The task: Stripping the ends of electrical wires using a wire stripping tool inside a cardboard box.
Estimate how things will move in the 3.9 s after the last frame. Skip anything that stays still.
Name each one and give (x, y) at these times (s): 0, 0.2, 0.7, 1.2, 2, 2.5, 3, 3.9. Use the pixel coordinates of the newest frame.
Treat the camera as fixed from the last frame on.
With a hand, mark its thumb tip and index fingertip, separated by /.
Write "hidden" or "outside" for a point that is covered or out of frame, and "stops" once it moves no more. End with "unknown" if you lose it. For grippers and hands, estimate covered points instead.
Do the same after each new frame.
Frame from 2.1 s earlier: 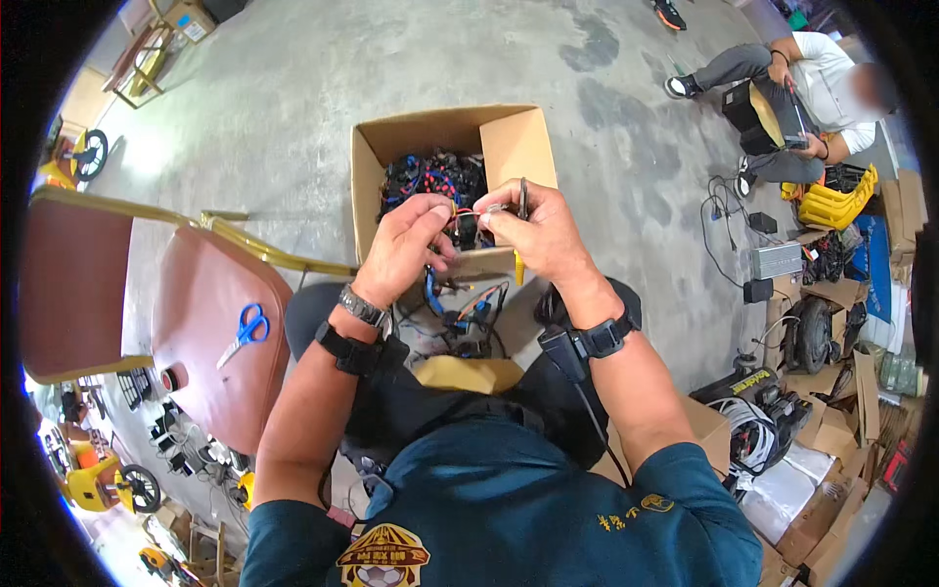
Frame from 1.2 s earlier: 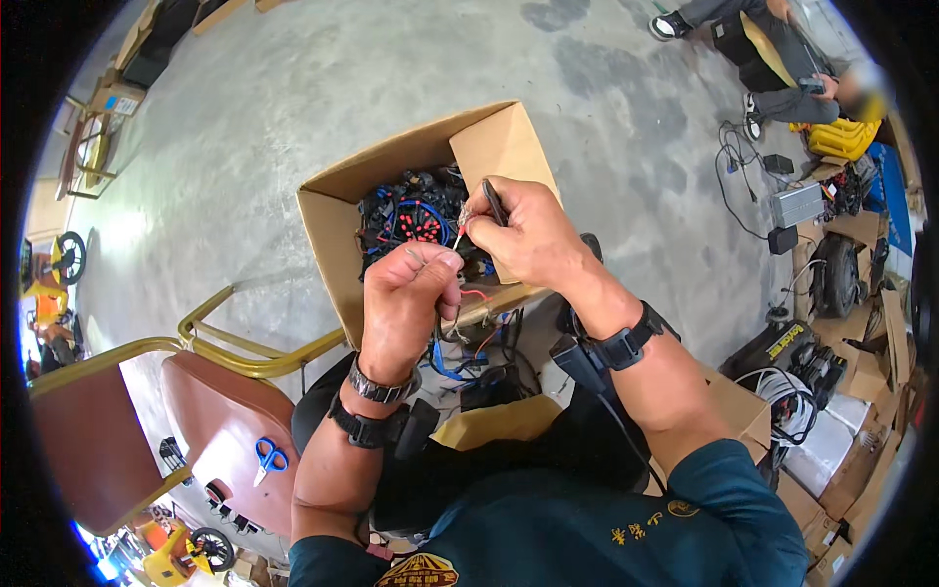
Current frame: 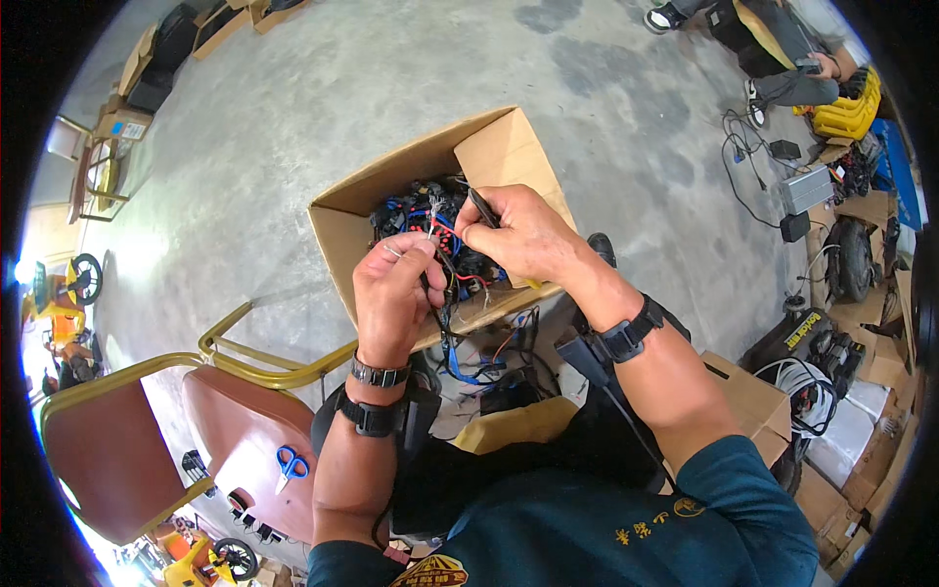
yellow-handled wire stripper: (494, 223) (489, 226) (475, 231) (481, 208) (492, 270) (458, 258) (458, 251) (469, 229)
black cable with red and white wire ends: (446, 269) (448, 271) (453, 284) (455, 292) (446, 286) (434, 285) (427, 280) (449, 273)
left hand: (424, 246)/(432, 243) (428, 242)/(436, 237) (450, 249)/(455, 250) (453, 255)/(457, 258) (431, 235)/(443, 234) (403, 229)/(412, 231) (400, 223)/(408, 221) (450, 237)/(451, 244)
right hand: (468, 234)/(470, 234) (460, 237)/(458, 232) (462, 238)/(476, 227) (469, 219)/(481, 215) (436, 249)/(448, 238) (452, 280)/(458, 268) (457, 269)/(454, 275) (485, 238)/(478, 214)

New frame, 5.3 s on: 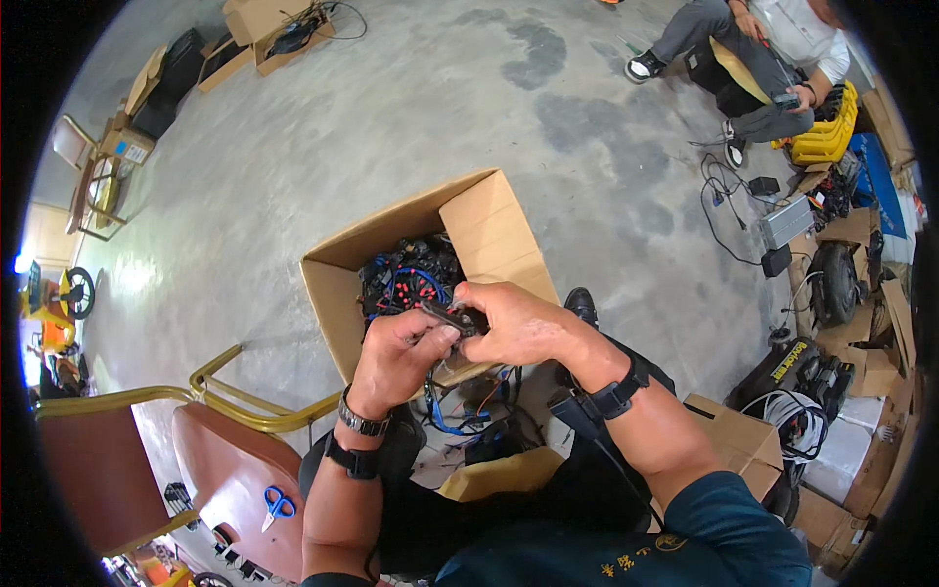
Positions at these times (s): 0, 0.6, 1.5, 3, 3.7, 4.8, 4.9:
yellow-handled wire stripper: (462, 321) (490, 347) (560, 475) (535, 338) (515, 325) (508, 320) (509, 319)
black cable with red and white wire ends: (443, 357) (463, 380) (464, 428) (469, 359) (450, 352) (473, 360) (474, 359)
left hand: (449, 335)/(451, 337) (470, 357)/(470, 363) (514, 487)/(491, 477) (467, 345)/(471, 336) (452, 329)/(456, 302) (487, 338)/(496, 342) (486, 337)/(495, 341)
right hand: (464, 347)/(459, 321) (478, 374)/(478, 345) (558, 496)/(545, 483) (490, 288)/(490, 295) (478, 269)/(480, 277) (511, 216)/(462, 244) (508, 219)/(459, 246)

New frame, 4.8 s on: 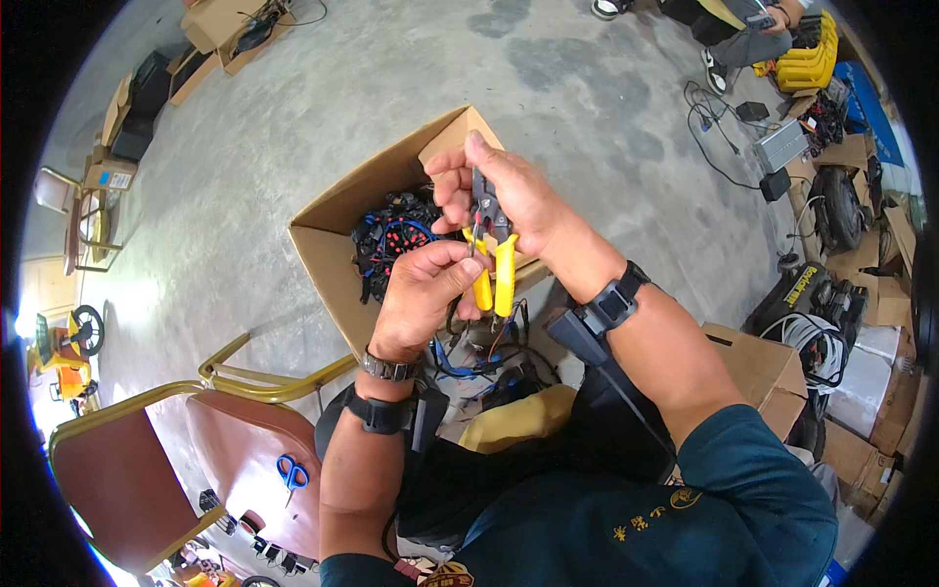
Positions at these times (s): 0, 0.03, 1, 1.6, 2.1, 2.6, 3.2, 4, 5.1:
yellow-handled wire stripper: (491, 238) (492, 237) (373, 227) (344, 238) (348, 238) (365, 239) (360, 232) (405, 212) (426, 204)
black cable with red and white wire ends: (462, 286) (463, 285) (392, 305) (362, 309) (371, 310) (388, 311) (386, 316) (412, 285) (389, 273)
left hand: (473, 260)/(483, 264) (472, 260)/(482, 264) (340, 256)/(342, 246) (352, 233)/(366, 224) (335, 236)/(344, 227) (338, 230)/(349, 220) (350, 245)/(363, 238) (398, 232)/(414, 228) (374, 226)/(384, 218)
right hand: (476, 133)/(434, 169) (474, 135)/(431, 172) (385, 413)/(362, 397) (583, 319)/(575, 302) (581, 291)/(572, 274) (612, 270)/(601, 257) (685, 248)/(666, 238) (445, 203)/(440, 188) (449, 237)/(422, 218)

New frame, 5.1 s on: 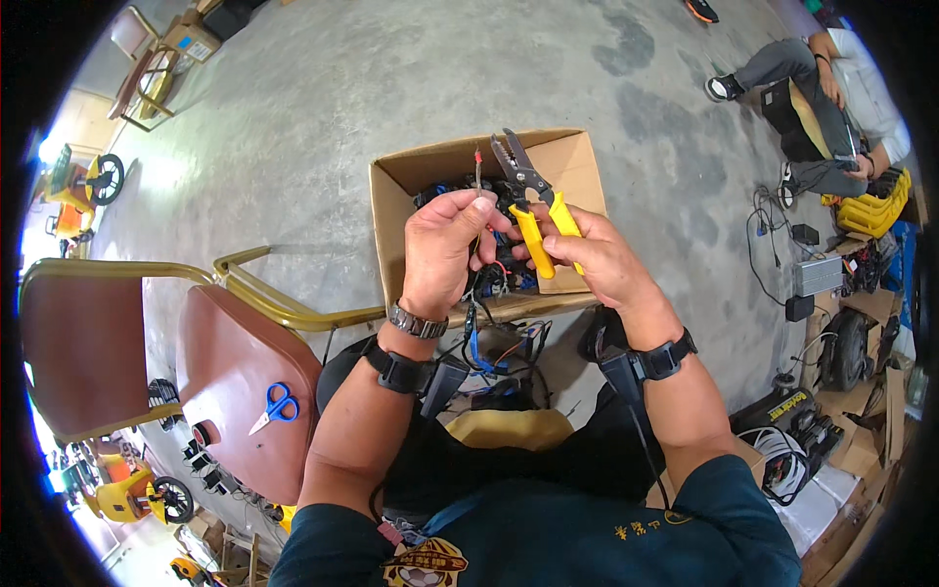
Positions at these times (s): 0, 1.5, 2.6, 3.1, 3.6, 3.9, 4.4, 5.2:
yellow-handled wire stripper: (537, 203) (535, 221) (546, 228) (533, 229) (533, 239) (530, 242) (531, 236) (527, 232)
black cable with red and white wire ends: (477, 249) (484, 275) (488, 281) (486, 279) (488, 282) (490, 286) (494, 291) (479, 312)
left hand: (484, 201)/(493, 198) (501, 216)/(501, 217) (512, 230)/(513, 225) (508, 222)/(505, 223) (505, 220)/(503, 220) (505, 224)/(503, 227) (506, 228)/(504, 227) (506, 215)/(505, 218)
right hand: (548, 241)/(524, 213) (554, 252)/(543, 234) (545, 269)/(559, 249) (536, 255)/(552, 247) (535, 274)/(542, 260) (532, 277)/(542, 259) (537, 274)/(543, 252) (532, 277)/(536, 260)

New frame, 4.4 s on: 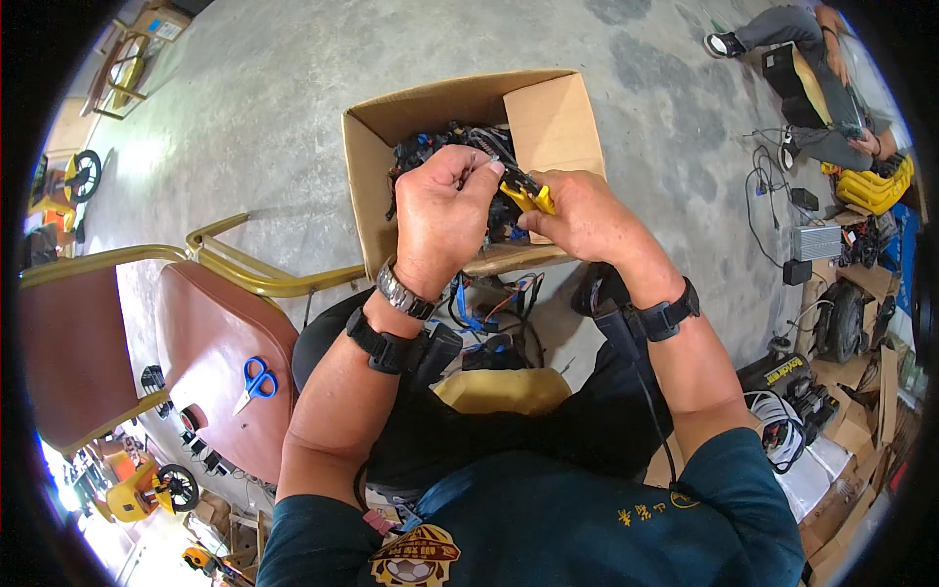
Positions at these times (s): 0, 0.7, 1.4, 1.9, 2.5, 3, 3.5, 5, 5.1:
black cable with red and white wire ends: (481, 242) (465, 266) (471, 214) (474, 215) (466, 216) (475, 209) (477, 211) (479, 220) (479, 221)
left hand: (492, 171)/(490, 171) (493, 157)/(491, 160) (478, 144)/(478, 141) (472, 147)/(475, 140) (463, 155)/(470, 156) (473, 154)/(479, 155) (474, 162)/(476, 163) (489, 169)/(491, 167) (494, 171)/(498, 170)
right hand: (528, 223)/(535, 199) (523, 226)/(527, 208) (516, 219)/(524, 210) (513, 213)/(524, 206) (537, 185)/(543, 156) (518, 205)/(531, 195) (527, 201)/(540, 187) (542, 203)/(553, 188) (540, 201)/(551, 187)

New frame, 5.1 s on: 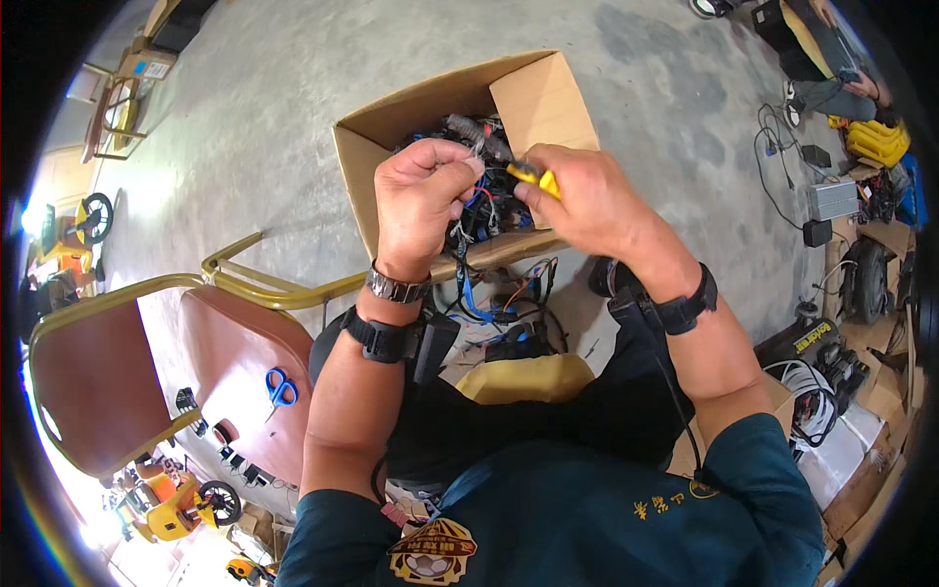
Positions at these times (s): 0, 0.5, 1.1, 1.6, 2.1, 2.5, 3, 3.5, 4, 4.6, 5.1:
yellow-handled wire stripper: (511, 161) (524, 164) (559, 181) (538, 176) (527, 172) (528, 171) (525, 172) (523, 174) (526, 166) (528, 173) (524, 175)
black cable with red and white wire ends: (464, 214) (462, 213) (472, 215) (473, 214) (473, 221) (474, 221) (473, 222) (471, 225) (472, 219) (482, 222) (481, 224)
left hand: (472, 162)/(475, 161) (465, 163)/(465, 161) (477, 169)/(478, 167) (480, 162)/(481, 162) (489, 164)/(487, 165) (489, 165)/(489, 167) (490, 168)/(489, 172) (489, 169)/(486, 176) (490, 164)/(487, 162) stops
right hand: (524, 185)/(535, 169) (538, 191)/(539, 168) (583, 207)/(581, 193) (556, 205)/(563, 188) (538, 200)/(558, 194) (539, 199)/(558, 193) (537, 200)/(552, 189) (540, 200)/(544, 180) (536, 191)/(557, 179) (536, 205)/(555, 199) (531, 208)/(551, 197)

